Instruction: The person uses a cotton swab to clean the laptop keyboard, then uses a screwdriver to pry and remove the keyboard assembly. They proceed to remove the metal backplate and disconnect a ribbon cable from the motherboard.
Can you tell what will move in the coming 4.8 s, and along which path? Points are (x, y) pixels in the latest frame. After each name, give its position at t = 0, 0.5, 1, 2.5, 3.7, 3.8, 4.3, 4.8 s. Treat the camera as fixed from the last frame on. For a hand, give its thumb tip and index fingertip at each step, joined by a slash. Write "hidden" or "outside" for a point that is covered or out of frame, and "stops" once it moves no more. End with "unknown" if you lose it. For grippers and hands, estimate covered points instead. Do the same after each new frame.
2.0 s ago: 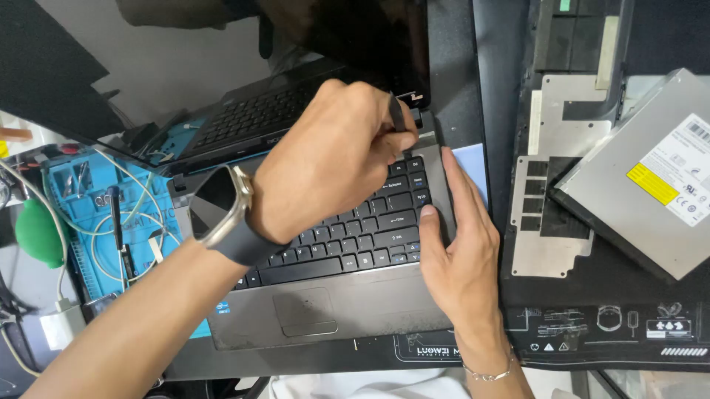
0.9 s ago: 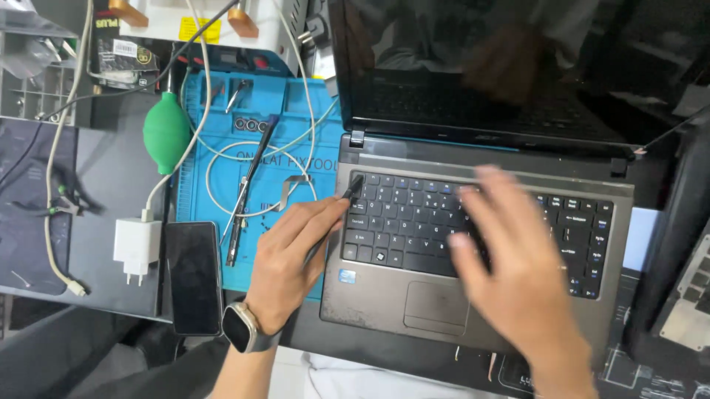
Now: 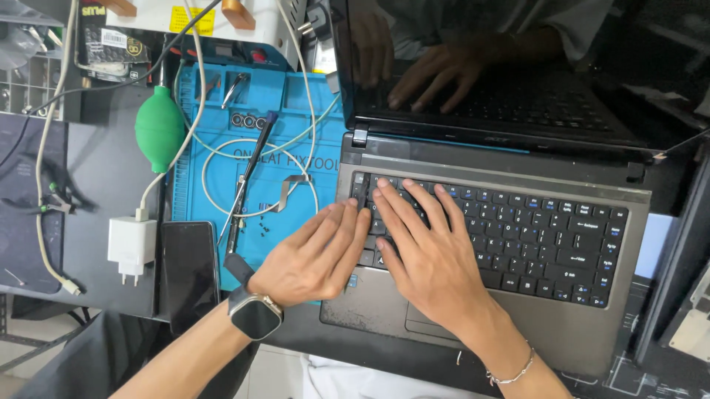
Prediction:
black plastic pry tool: (351, 216) (375, 219) (362, 238) (203, 264) (188, 265) (188, 264) (188, 264) (153, 282)
left hand: (341, 242)/(360, 207) (341, 232)/(364, 196) (344, 233)/(367, 195) (312, 247)/(292, 211) (292, 243)/(286, 218) (292, 244)/(286, 218) (291, 244)/(286, 218) (274, 247)/(257, 218)

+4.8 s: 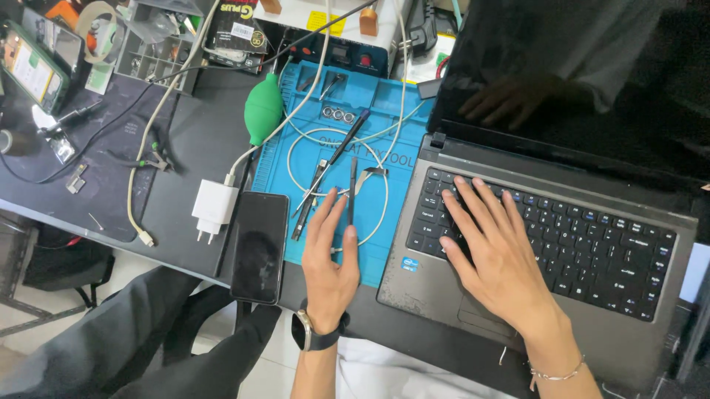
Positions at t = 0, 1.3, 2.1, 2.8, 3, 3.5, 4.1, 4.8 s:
thin metal spudger: hidden hidden hidden (387, 160) (387, 160) (388, 149) (467, 224) (499, 227)
left hand: (350, 228)/(342, 199) (347, 229)/(345, 202) (349, 230)/(346, 204) (357, 227)/(353, 201) (376, 198)/(371, 184) (392, 154)/(380, 167) (466, 219)/(481, 200) (490, 223)/(506, 203)
right hand: (443, 242)/(447, 193) (383, 228)/(397, 183) (338, 287)/(325, 258) (372, 267)/(366, 244) (431, 252)/(424, 231) (538, 253)/(538, 230) (519, 252)/(534, 205) (520, 251)/(533, 205)

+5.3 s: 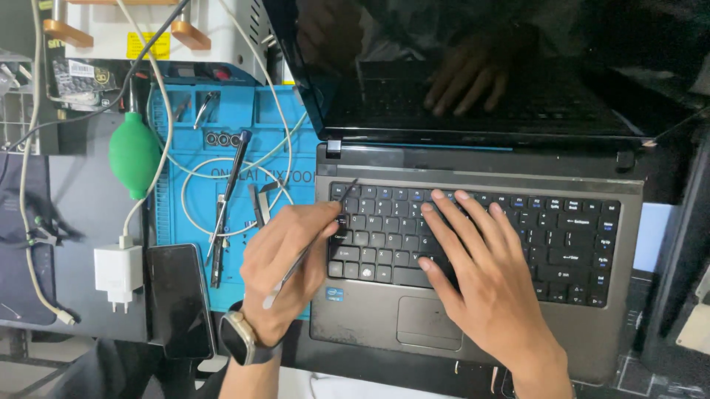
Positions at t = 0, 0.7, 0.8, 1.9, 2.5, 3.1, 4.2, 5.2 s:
thin metal spudger: (311, 244) (274, 199) (278, 186) (284, 125) (294, 189) (328, 262) (382, 265) (371, 257)
left hand: (330, 218)/(332, 210) (301, 194)/(307, 187) (299, 185)/(307, 183) (300, 127)/(308, 146) (312, 186)/(315, 180) (341, 244)/(342, 229) (377, 254)/(390, 226) (368, 253)/(384, 221)

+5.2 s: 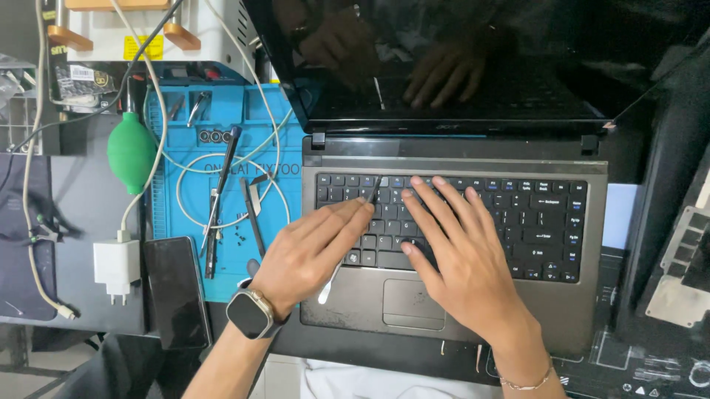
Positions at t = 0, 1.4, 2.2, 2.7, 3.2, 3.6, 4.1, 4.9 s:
thin metal spudger: (353, 238) (283, 228) (305, 231) (291, 243) (356, 249) (239, 203) (346, 233) (312, 239)
left hand: (352, 237)/(366, 205) (296, 214)/(301, 199) (314, 212)/(311, 195) (307, 228)/(302, 220) (336, 240)/(336, 215) (267, 196)/(279, 196) (336, 244)/(327, 252) (306, 245)/(311, 231)
right hand: (405, 246)/(407, 195) (405, 246)/(408, 194) (406, 246)/(407, 194) (406, 246)/(407, 193) (405, 246)/(405, 193) (404, 246)/(405, 194) (409, 241)/(426, 186) (411, 250)/(413, 219)

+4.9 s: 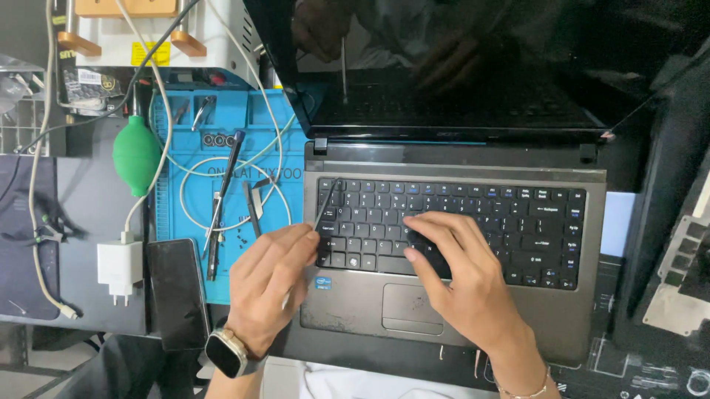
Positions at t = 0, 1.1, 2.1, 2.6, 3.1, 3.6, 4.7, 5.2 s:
thin metal spudger: (311, 241) (279, 174) (268, 127) (319, 238) (359, 242) (325, 193) (305, 227) (267, 150)
left hand: (305, 247)/(310, 233) (267, 174)/(273, 172) (265, 118)/(276, 128) (318, 239)/(321, 233) (356, 242)/(361, 232) (324, 196)/(331, 187) (298, 232)/(309, 218) (263, 141)/(273, 149)

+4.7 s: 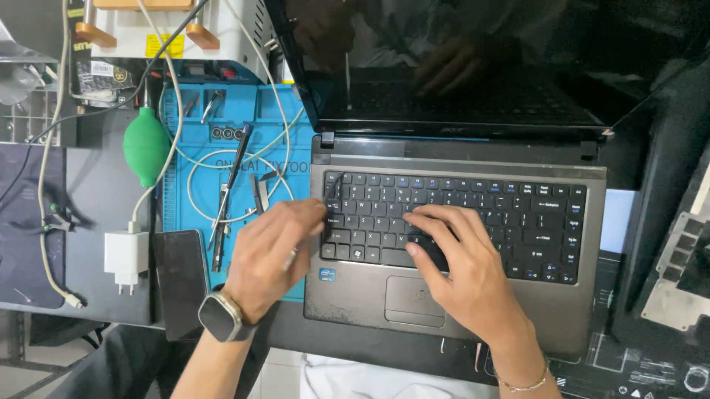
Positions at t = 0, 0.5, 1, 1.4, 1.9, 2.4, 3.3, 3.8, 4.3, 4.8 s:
thin metal spudger: (314, 221) (278, 145) (301, 126) (293, 153) (315, 233) (302, 228) (316, 240) (271, 145) (299, 212) (314, 230)
left hand: (306, 226)/(318, 211) (274, 136)/(283, 144) (302, 115)/(300, 126) (287, 147)/(288, 148) (316, 231)/(319, 220) (292, 225)/(306, 213) (314, 238)/(319, 228) (272, 141)/(280, 152) (298, 213)/(304, 197) (322, 228)/(316, 209)

